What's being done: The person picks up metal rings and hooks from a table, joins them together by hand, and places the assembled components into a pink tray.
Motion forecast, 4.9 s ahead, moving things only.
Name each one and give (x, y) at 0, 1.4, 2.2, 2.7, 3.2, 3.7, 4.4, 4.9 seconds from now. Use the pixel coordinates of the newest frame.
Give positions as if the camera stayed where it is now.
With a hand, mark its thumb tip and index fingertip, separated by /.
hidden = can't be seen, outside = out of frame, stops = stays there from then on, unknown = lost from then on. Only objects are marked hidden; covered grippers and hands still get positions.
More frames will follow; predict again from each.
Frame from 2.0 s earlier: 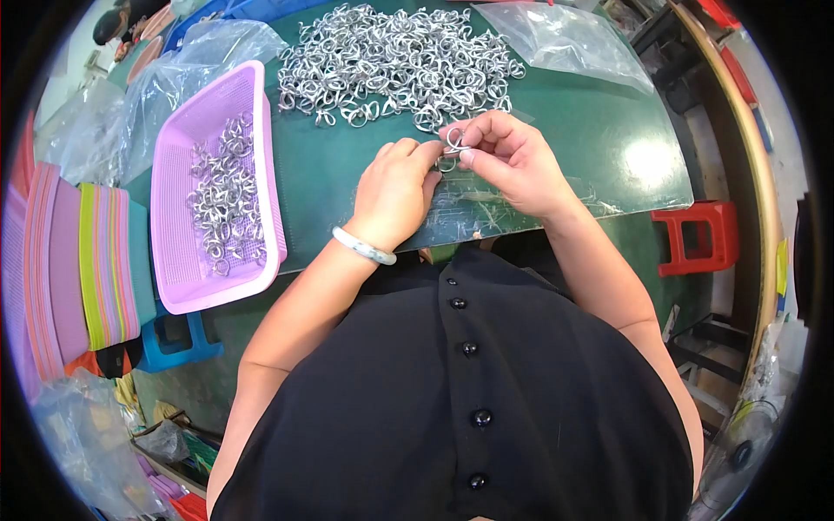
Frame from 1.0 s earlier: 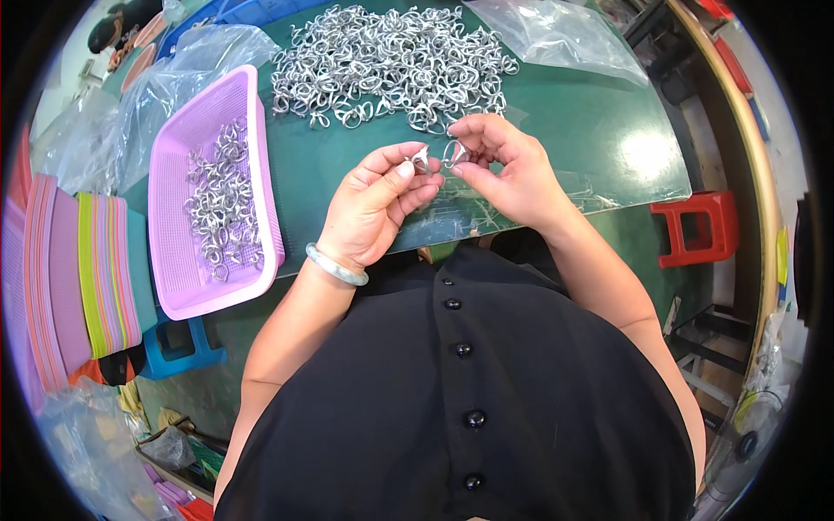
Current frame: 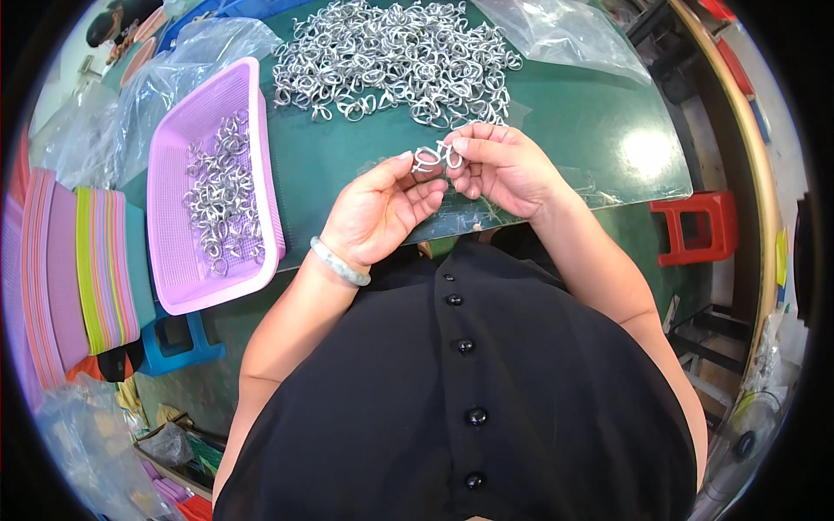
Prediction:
pink plastic tray: (215, 186) (215, 186) (215, 186) (176, 174) (175, 164) stops
silver metal ring hook: (450, 155) (224, 167) hidden hidden hidden hidden hidden hidden
silver metal ring hook: (426, 160) (220, 162) hidden hidden hidden hidden hidden hidden
silver metal ring hook: hidden hidden (491, 154) (468, 152) (471, 142) (475, 149) (468, 119) (454, 111)
silver metal ring hook: hidden hidden hidden hidden hidden (446, 103) (457, 123) (446, 127)
left hand: (402, 154)/(433, 161) (204, 160)/(201, 138) (354, 197)/(344, 150) (213, 214)/(200, 175) (311, 172)/(306, 140) (450, 108)/(447, 95) (457, 128)/(456, 120) (442, 127)/(449, 112)
right hand: (461, 140)/(451, 143) (506, 107)/(498, 102) (507, 161)/(511, 156) (487, 156)/(490, 149) (479, 141)/(481, 136) (487, 148)/(488, 150) (469, 130)/(459, 115) (459, 117)/(453, 117)

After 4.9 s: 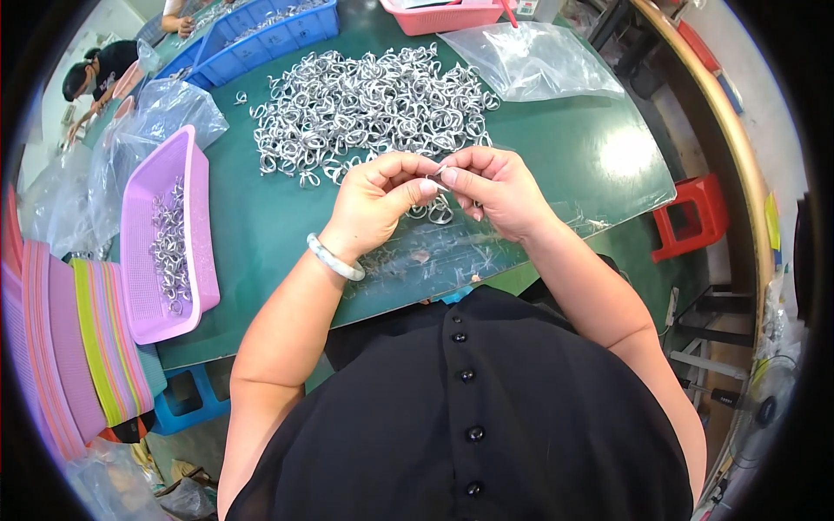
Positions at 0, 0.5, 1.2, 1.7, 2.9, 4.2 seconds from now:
silver metal ring hook: (442, 173) (445, 177) (556, 142) (565, 157) stops
silver metal ring hook: (434, 185) (435, 179) (498, 182) (536, 185) (449, 186) (446, 188)
silver metal ring hook: hidden hidden (427, 184) (437, 204) (418, 180) (433, 185)
left hand: (431, 186)/(435, 169) (425, 178)/(431, 164) (426, 195)/(429, 170) (436, 200)/(438, 192) (394, 170)/(413, 162) (434, 204)/(440, 200)
right hand: (446, 174)/(439, 174) (448, 177)/(440, 160) (566, 145)/(563, 138) (539, 191)/(519, 166) (455, 181)/(434, 172) (450, 184)/(435, 162)

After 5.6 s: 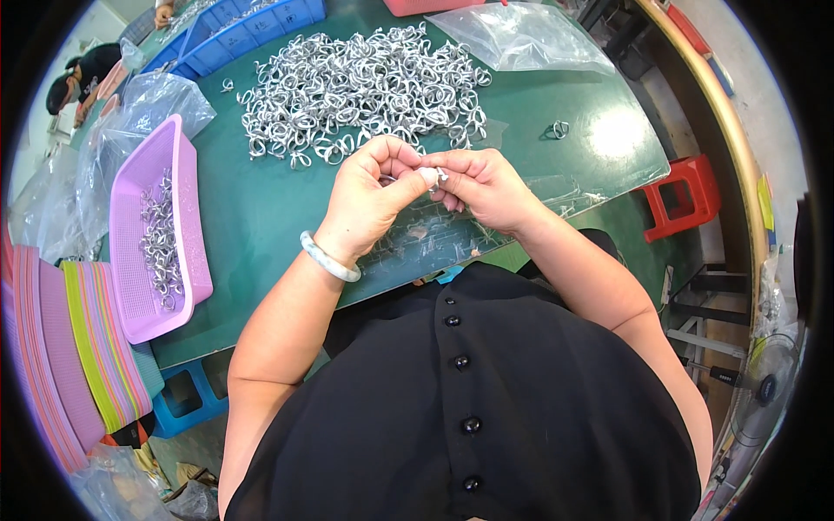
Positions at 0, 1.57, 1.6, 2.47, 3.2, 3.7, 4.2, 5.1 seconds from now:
silver metal ring hook: (440, 176) (436, 166) (436, 166) (453, 143) (445, 154) (442, 155) (437, 155) (377, 142)
silver metal ring hook: (431, 177) (437, 178) (437, 178) (413, 163) (422, 166) (420, 162) (428, 164) (371, 151)
left hand: (428, 173)/(419, 159) (431, 182)/(432, 165) (431, 181)/(432, 165) (396, 158)/(425, 141) (423, 175)/(416, 125) (413, 177)/(412, 116) (424, 178)/(417, 116) (353, 125)/(392, 122)
right hand: (434, 172)/(413, 167) (446, 166)/(431, 164) (446, 166)/(431, 164) (466, 136)/(453, 146) (457, 153)/(441, 140) (448, 166)/(441, 130) (449, 169)/(446, 120) (474, 141)/(464, 124)

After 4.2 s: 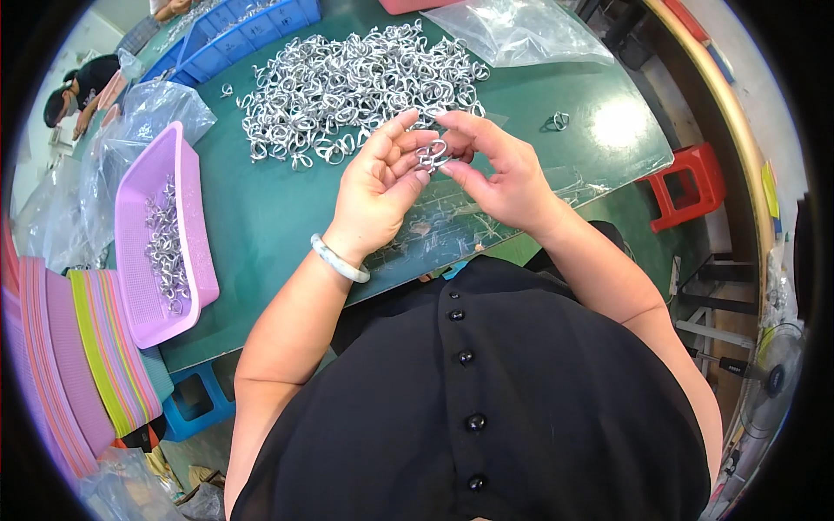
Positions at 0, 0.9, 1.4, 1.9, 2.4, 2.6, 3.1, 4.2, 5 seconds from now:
silver metal ring hook: (437, 151) (375, 141) hidden hidden hidden hidden hidden hidden hidden
silver metal ring hook: (427, 160) (370, 150) hidden hidden hidden hidden hidden hidden hidden
silver metal ring hook: hidden hidden (422, 155) (431, 155) (450, 152) (456, 154) (450, 166) (438, 186) (440, 192)
silver metal ring hook: hidden hidden (413, 171) (416, 173) (412, 175) (406, 177) (403, 172) (404, 190) (404, 191)
left hand: (425, 174)/(414, 113) (350, 125)/(389, 120) (209, 173)/(183, 155) (409, 192)/(405, 180) (410, 180)/(405, 175) (404, 189)/(397, 184) (395, 188)/(399, 187) (392, 199)/(397, 171) (410, 205)/(382, 149)
right hand: (449, 164)/(444, 115) (472, 136)/(462, 118) (440, 156)/(430, 141) (444, 153)/(441, 157) (465, 141)/(455, 150) (471, 143)/(462, 151) (465, 155)/(460, 165) (453, 175)/(444, 181) (457, 189)/(452, 186)

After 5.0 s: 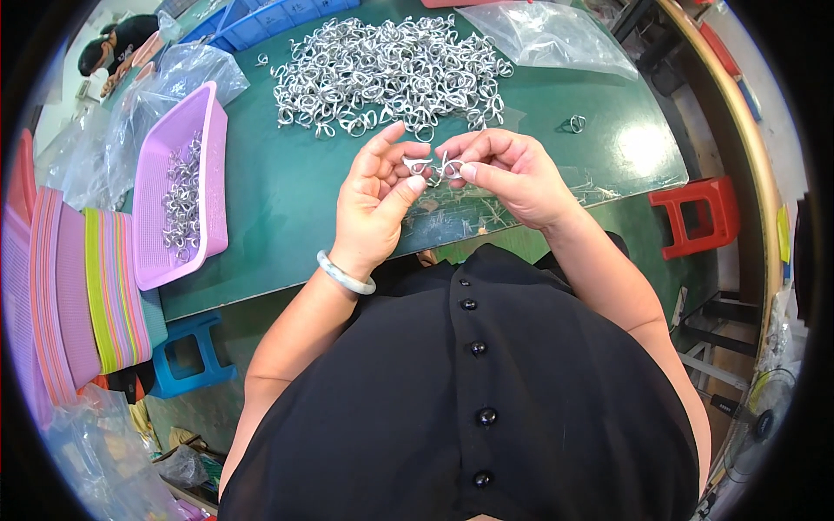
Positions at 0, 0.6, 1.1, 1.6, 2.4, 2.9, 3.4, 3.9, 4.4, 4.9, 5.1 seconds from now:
silver metal ring hook: (450, 168) (448, 166) (419, 177) hidden hidden hidden hidden hidden hidden hidden hidden
silver metal ring hook: (434, 180) (434, 180) (434, 180) (434, 180) (448, 154) (455, 142) (450, 151) (442, 166) (438, 162) (408, 147) (399, 147)
silver metal ring hook: (390, 151) (390, 151) (390, 151) (390, 151) (393, 156) (428, 172) (427, 164) (433, 172) (426, 170) (403, 164) (394, 163)
left hand: (421, 178)/(401, 124) (389, 155)/(420, 139) (389, 162)/(419, 149) (132, 176)/(126, 166) (397, 166)/(389, 145) (418, 171)/(422, 153) (432, 182)/(412, 120) (438, 186)/(442, 146) (431, 178)/(432, 143) (388, 151)/(410, 144) (382, 149)/(407, 149)
right hand: (467, 168)/(462, 165) (454, 181)/(448, 129) (446, 188)/(443, 135) (452, 175)/(445, 150) (451, 164)/(443, 144) (467, 133)/(456, 148) (463, 141)/(451, 157) (451, 158)/(447, 170) (454, 152)/(442, 169) stops

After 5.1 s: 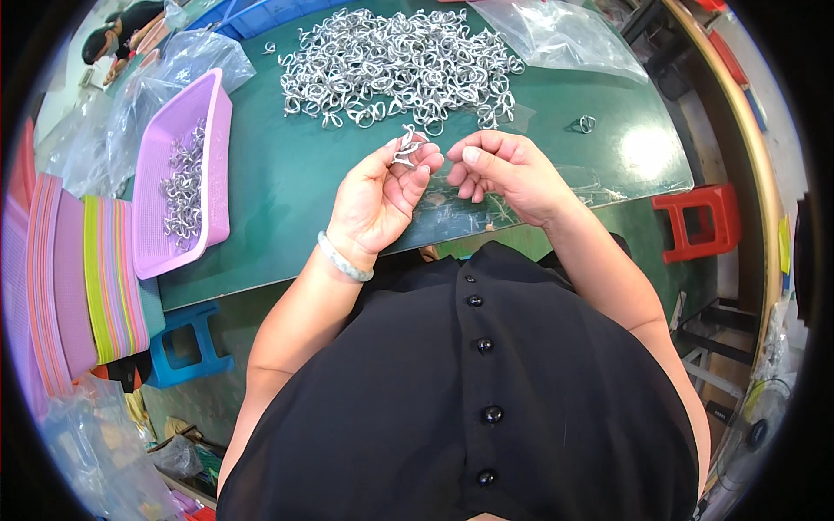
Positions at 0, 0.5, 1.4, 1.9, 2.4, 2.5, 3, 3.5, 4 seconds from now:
silver metal ring hook: (434, 126) (434, 126) (440, 138) (459, 150) (458, 150) (458, 150) (455, 151) (449, 152) (414, 154)
silver metal ring hook: hidden hidden (422, 117) (408, 129) (440, 148) (443, 150) (440, 149) (439, 151) (410, 147)
left hand: (391, 141)/(416, 141) (382, 142)/(406, 135) (423, 127)/(414, 104) (402, 131)/(395, 137) (442, 170)/(443, 153) (445, 171)/(447, 152) (442, 166)/(445, 150) (426, 147)/(438, 145) (399, 139)/(419, 139)
right hand: (467, 150)/(453, 158) (464, 154)/(454, 157) (447, 145)/(451, 133) (465, 157)/(458, 141) (470, 153)/(467, 144) (470, 154)/(466, 144) (466, 157)/(464, 148) (464, 162)/(457, 154) (467, 154)/(462, 147)

